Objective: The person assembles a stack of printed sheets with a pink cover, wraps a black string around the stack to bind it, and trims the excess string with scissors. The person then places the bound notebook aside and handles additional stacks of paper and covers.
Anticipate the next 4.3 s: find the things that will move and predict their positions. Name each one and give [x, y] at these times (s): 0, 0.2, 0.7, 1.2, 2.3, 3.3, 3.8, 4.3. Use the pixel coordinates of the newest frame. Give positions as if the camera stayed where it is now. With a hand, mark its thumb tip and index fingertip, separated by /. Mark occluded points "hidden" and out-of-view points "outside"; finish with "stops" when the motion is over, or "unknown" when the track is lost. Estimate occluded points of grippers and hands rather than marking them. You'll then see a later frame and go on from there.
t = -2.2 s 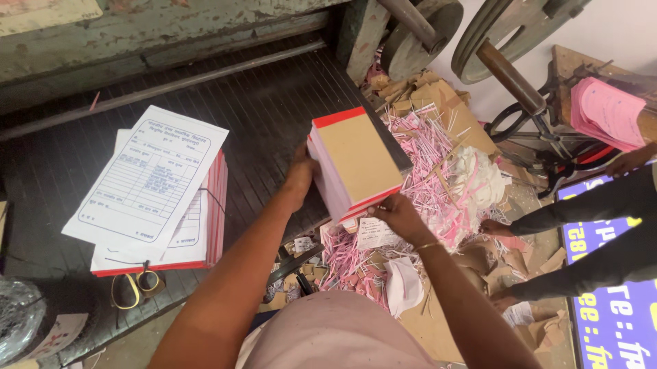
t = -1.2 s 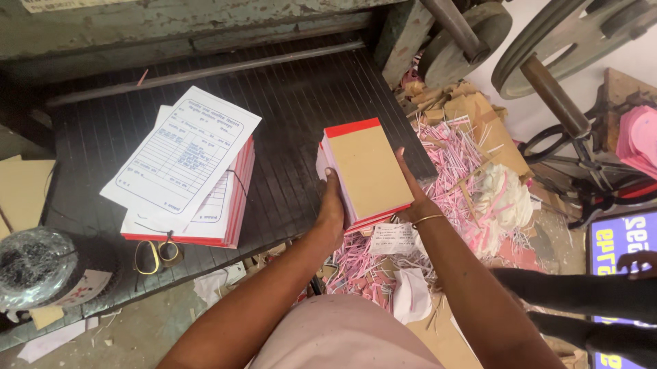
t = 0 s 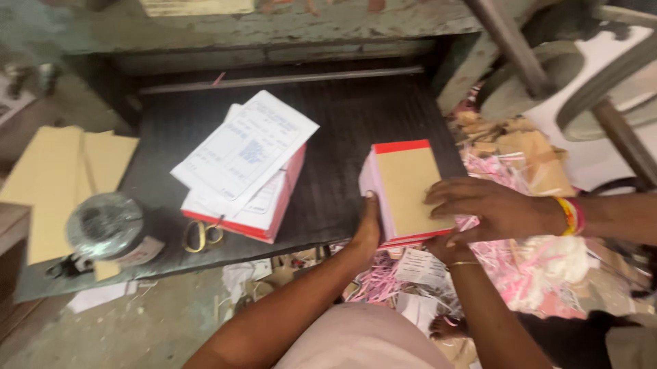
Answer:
pink pad with tan back and red spine: [413, 190] [413, 193] [418, 187] [418, 187] [418, 187] [417, 205] [468, 192] [421, 196]
loose white printed form: [246, 147] [246, 147] [254, 148] [256, 154] stops
left hand: [371, 196]/[394, 203] [380, 212]/[376, 202] [250, 183]/[241, 166] [269, 197]/[257, 179] stops
right hand: [450, 238]/[432, 211] [456, 227]/[436, 207] [462, 224]/[460, 189] [421, 231]/[440, 210] [432, 235]/[438, 239] [389, 251]/[421, 215] [509, 231]/[487, 212] [445, 230]/[426, 230]

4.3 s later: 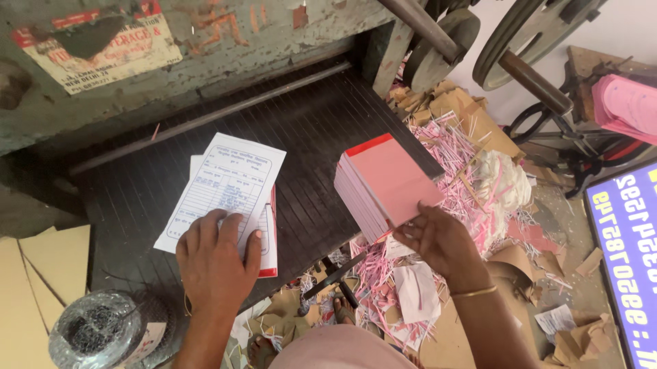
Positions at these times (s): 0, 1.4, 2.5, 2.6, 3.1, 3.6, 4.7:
loose white printed form: [226, 193] [223, 192] [227, 191] [227, 192] [228, 191] [153, 200] [109, 235]
left hand: [256, 234]/[238, 217] [257, 234]/[239, 218] [257, 233]/[238, 217] [257, 233]/[238, 217] [232, 235]/[204, 211] [123, 252]/[101, 236] [303, 272]/[299, 253]
right hand: [425, 204]/[408, 210] [416, 139]/[416, 135] [372, 218]/[392, 184] [370, 222]/[389, 186] [374, 221]/[392, 181] [383, 226]/[393, 185] [395, 222]/[420, 179]

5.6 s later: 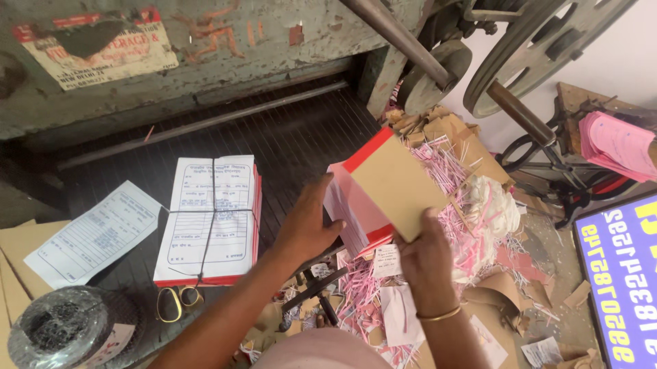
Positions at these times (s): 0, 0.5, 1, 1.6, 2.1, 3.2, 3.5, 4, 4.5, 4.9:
stack of pink receipt pads: [359, 210] [363, 205] [365, 201] [366, 204] [371, 198] [367, 201] [375, 195] [389, 192] [408, 182] [407, 167]
pink pad with tan back and red spine: [396, 182] [374, 195] [378, 190] [375, 195] [375, 187] [368, 191] [373, 186] [388, 187] [409, 178] [407, 161]
left hand: [341, 224]/[328, 176] [326, 183]/[330, 167] [331, 177]/[334, 165] [336, 173]/[338, 163] [317, 168]/[322, 171] [344, 167]/[326, 170] [348, 160]/[347, 161] [350, 167]/[376, 167] [371, 174]/[391, 173] [377, 177]/[396, 175]
right hand: [430, 213]/[419, 207] [405, 231]/[416, 204] [406, 216]/[404, 196] [405, 222]/[410, 209] [419, 163]/[385, 172] [379, 169]/[377, 171] [384, 162]/[366, 173] [410, 154]/[375, 177] [418, 146]/[390, 161] [432, 151]/[406, 159]

